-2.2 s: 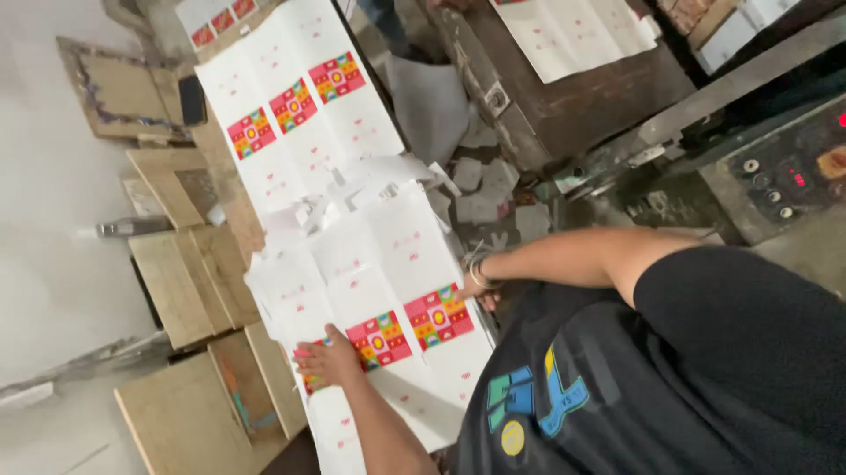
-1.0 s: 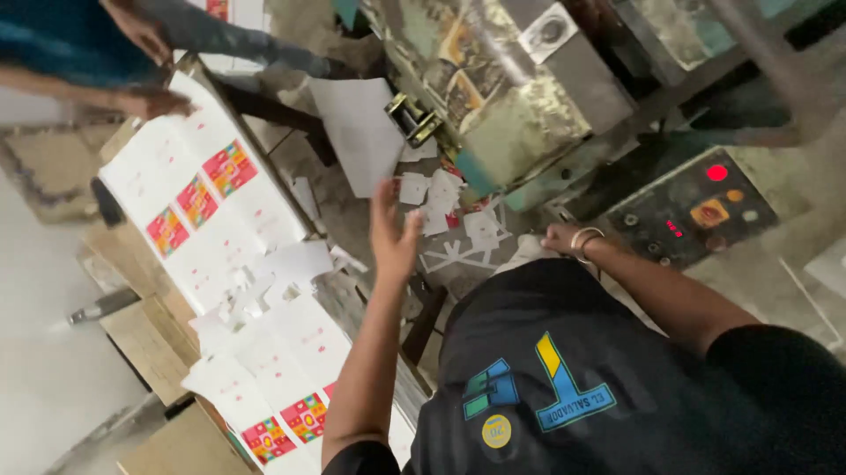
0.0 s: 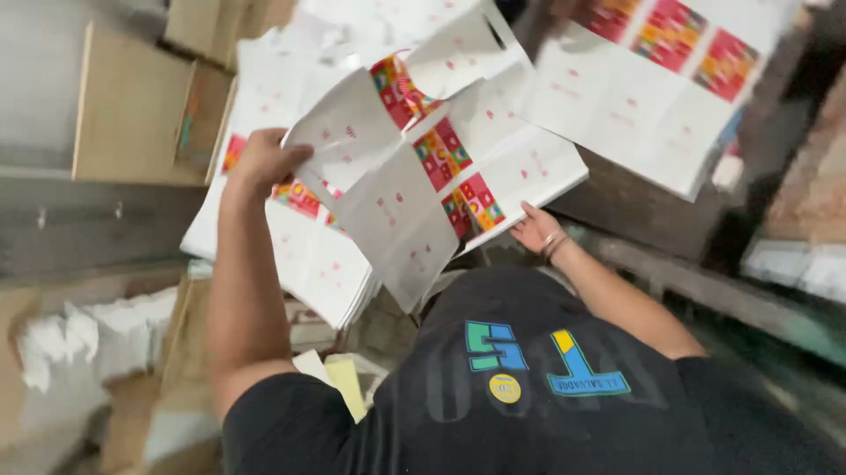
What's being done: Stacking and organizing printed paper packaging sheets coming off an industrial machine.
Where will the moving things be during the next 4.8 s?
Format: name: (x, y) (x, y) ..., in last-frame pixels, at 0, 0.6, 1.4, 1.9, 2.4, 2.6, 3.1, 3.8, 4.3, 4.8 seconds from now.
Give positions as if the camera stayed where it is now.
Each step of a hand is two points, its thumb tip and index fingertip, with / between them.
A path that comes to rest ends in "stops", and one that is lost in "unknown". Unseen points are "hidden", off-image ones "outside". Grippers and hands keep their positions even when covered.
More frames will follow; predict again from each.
printed packaging sheet: (436, 156) (303, 205) (305, 209) (305, 209) (305, 209) (305, 209) hidden hidden hidden hidden
printed packaging sheet: (665, 53) (665, 53) (665, 53) (665, 53) (602, 176) (515, 111) (315, 213) (312, 221) stops
printed packaging sheet: outside outside outside outside outside outside outside outside outside (660, 88)
left hand: (307, 162)/(306, 161) (287, 277)/(282, 279) (500, 183)/(479, 150) (768, 170)/(691, 164) (518, 134)/(511, 122) (383, 141)/(377, 139) (290, 291)/(289, 285) (335, 188)/(299, 195) (838, 211)/(771, 175) (535, 140)/(518, 124)
right hand: (531, 213)/(514, 221) (417, 189)/(416, 185) (566, 267)/(562, 268) (600, 299)/(596, 294) (628, 285)/(617, 281) (612, 223)/(584, 233) (432, 202)/(430, 199) (574, 278)/(578, 279) (593, 311)/(591, 311) (621, 298)/(612, 298)

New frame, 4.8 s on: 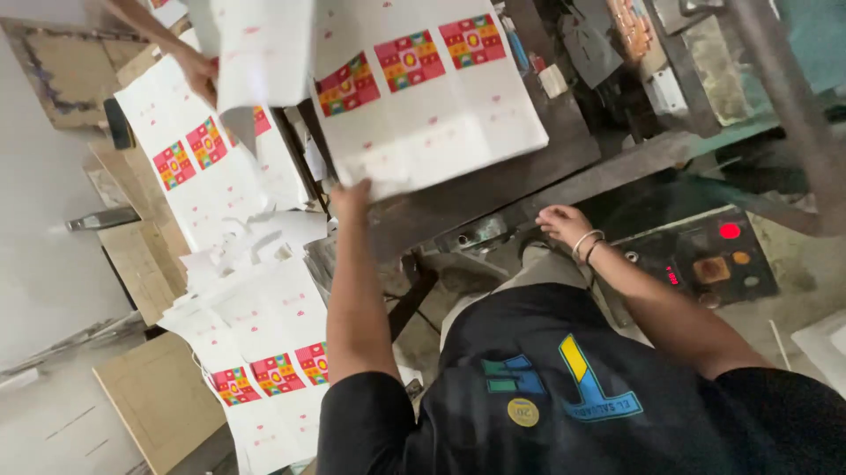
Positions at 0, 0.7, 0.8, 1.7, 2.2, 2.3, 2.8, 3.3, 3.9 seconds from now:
printed packaging sheet: (412, 66) (219, 403) (251, 395) (270, 363) (270, 363) (270, 363) (270, 363) hidden hidden
printed packaging sheet: (264, 53) hidden hidden hidden (471, 18) (457, 33) (352, 206) (296, 329) (306, 334)
left hand: (365, 180)/(348, 180) (272, 455)/(263, 457) (302, 436)/(302, 434) (380, 201)/(369, 171) (457, 81)/(431, 103) (416, 123)/(394, 120) (230, 319)/(224, 311) (301, 432)/(299, 428) (301, 413)/(309, 436)
right hand: (535, 219)/(535, 222) (319, 279)/(315, 275) (330, 279)/(328, 275) (491, 228)/(497, 219) (555, 200)/(548, 202) (562, 193)/(553, 196) (455, 208)/(455, 224) (330, 281)/(327, 277) (385, 256)/(383, 245)

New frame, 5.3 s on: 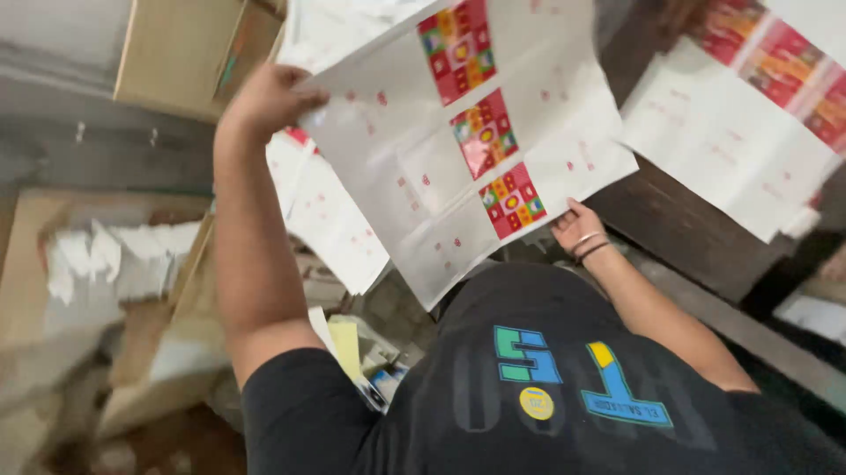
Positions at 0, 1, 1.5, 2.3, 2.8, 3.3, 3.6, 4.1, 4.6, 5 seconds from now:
printed packaging sheet: (484, 135) (347, 168) (347, 168) (347, 168) hidden hidden hidden hidden hidden hidden
printed packaging sheet: (767, 79) hidden hidden (573, 229) (407, 124) (370, 177) (392, 177) stops
printed packaging sheet: hidden (585, 50) (585, 50) (585, 50) hidden hidden hidden hidden (733, 274) (563, 219)
left hand: (331, 108)/(328, 104) (247, 183)/(213, 204) (659, 339)/(686, 312) (499, 159)/(497, 148) (240, 167)/(236, 161) (298, 219)/(259, 235) (329, 193)/(274, 191) (743, 412)/(781, 386) (608, 221)/(600, 206) (418, 127)/(410, 122)
right hand: (560, 206)/(549, 208) (531, 259)/(536, 254) outside (624, 351)/(597, 330) (516, 196)/(509, 184) (507, 220)/(504, 222) outside/(818, 430) outside (616, 395)/(598, 381) (555, 279)/(534, 277)

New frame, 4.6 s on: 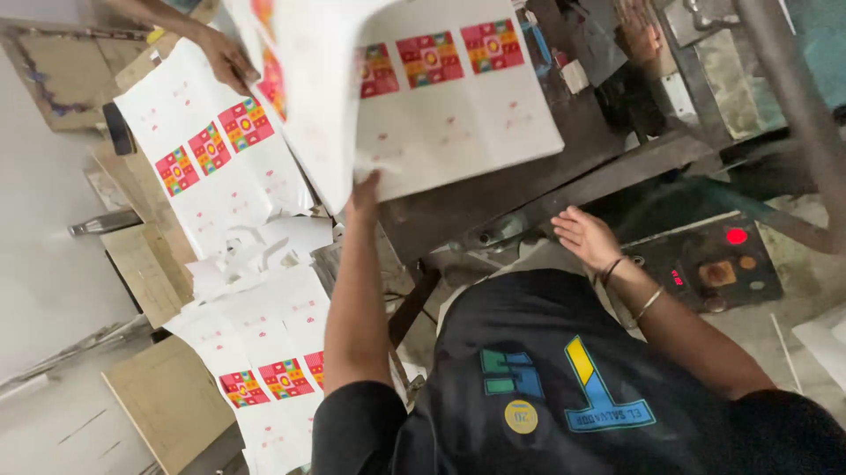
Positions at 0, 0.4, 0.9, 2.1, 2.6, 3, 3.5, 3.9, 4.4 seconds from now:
printed packaging sheet: (434, 73) (261, 316) (238, 442) (266, 379) (266, 379) (266, 379) hidden hidden hidden
printed packaging sheet: (304, 79) (304, 79) hidden hidden (412, 79) (271, 283) (287, 362) stops
left hand: (377, 164)/(367, 162) (205, 368)/(209, 364) (297, 426)/(297, 435) (538, 133)/(512, 85) (356, 187)/(350, 186) (236, 423)/(240, 422) (323, 432)/(327, 429) (319, 410)/(321, 452) (430, 189)/(386, 154)
right hand: (569, 203)/(557, 207) (426, 225)/(429, 235) (337, 250)/(335, 245) (518, 236)/(525, 221) (563, 205)/(558, 208) (357, 178)/(366, 189) (316, 237)/(310, 219) (434, 228)/(428, 193) (534, 229)/(542, 215)

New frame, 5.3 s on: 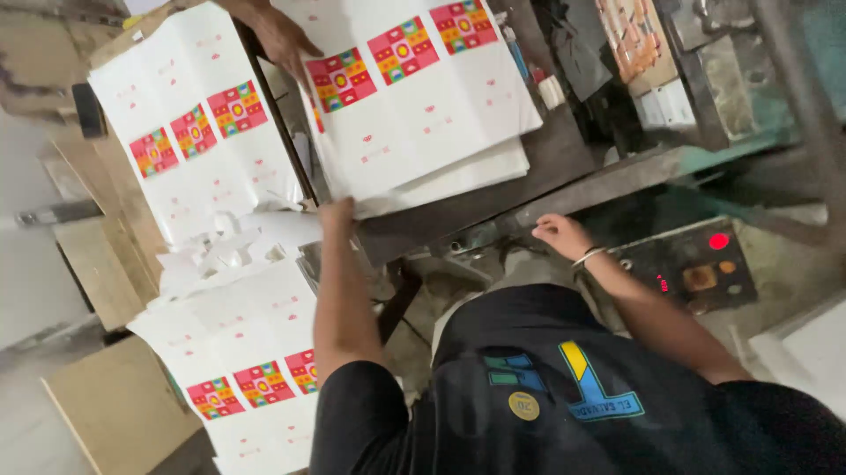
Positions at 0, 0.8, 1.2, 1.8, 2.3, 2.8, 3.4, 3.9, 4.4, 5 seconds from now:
printed packaging sheet: (443, 178) (203, 428) (254, 381) (228, 397) (228, 397) (228, 397) hidden hidden hidden hidden
printed packaging sheet: (404, 55) hidden hidden hidden (415, 56) (276, 310) (248, 395) (242, 396) stops
printed packaging sheet: (194, 132) (194, 132) (194, 132) (194, 132) (194, 132) (194, 132) (194, 132) (194, 132) (194, 132) (328, 204)
left hand: (336, 201)/(334, 189) (289, 464)/(293, 461) (306, 436)/(310, 437) (482, 193)/(465, 151) (384, 155)/(358, 161) (155, 429)/(158, 428) (293, 434)/(291, 465) (261, 331)/(231, 345) (538, 109)/(486, 103) (218, 280)/(214, 276)
right hand: (537, 236)/(543, 225) (299, 302)/(294, 297) (331, 284)/(329, 274) (474, 255)/(477, 247) (519, 233)/(519, 231) (396, 249)/(394, 256) (307, 293)/(308, 294) (460, 248)/(463, 247) (519, 264)/(521, 269) (452, 216)/(450, 231)

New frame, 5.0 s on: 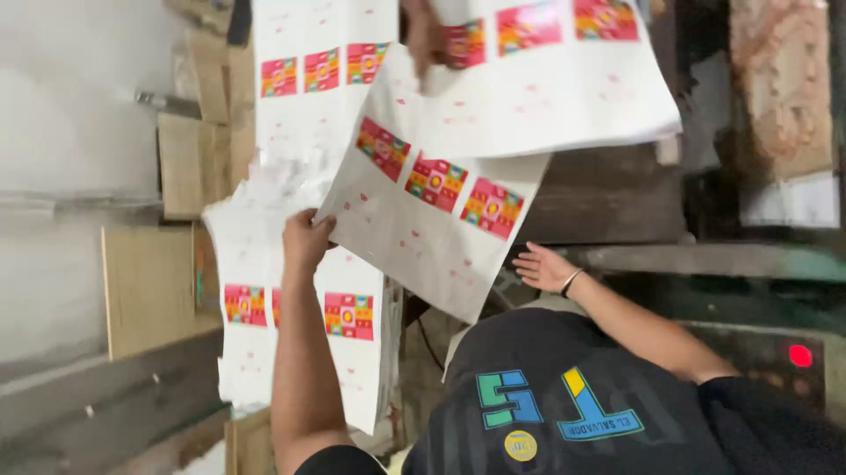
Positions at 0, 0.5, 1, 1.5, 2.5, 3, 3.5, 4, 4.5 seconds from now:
printed packaging sheet: (436, 182) (277, 322) (288, 299) (288, 299) (288, 299) hidden hidden hidden hidden
printed packaging sheet: (535, 46) hidden hidden hidden (443, 184) (239, 283) (290, 313) (281, 306) (281, 306)
left hand: (324, 205)/(320, 201) (243, 414)/(240, 411) (264, 213)/(210, 215) (300, 183)/(261, 182) (362, 191)/(360, 190) (239, 392)/(238, 386) (307, 363)/(303, 388) (320, 258)/(298, 256) (628, 133)/(589, 138)
right hand: (529, 240)/(519, 254) (369, 221)/(364, 206) (431, 232)/(440, 199) (584, 338)/(607, 336) (581, 247)/(562, 260) (370, 246)/(361, 244) (400, 271)/(404, 269) (530, 242)/(516, 250) (560, 290)/(566, 280)

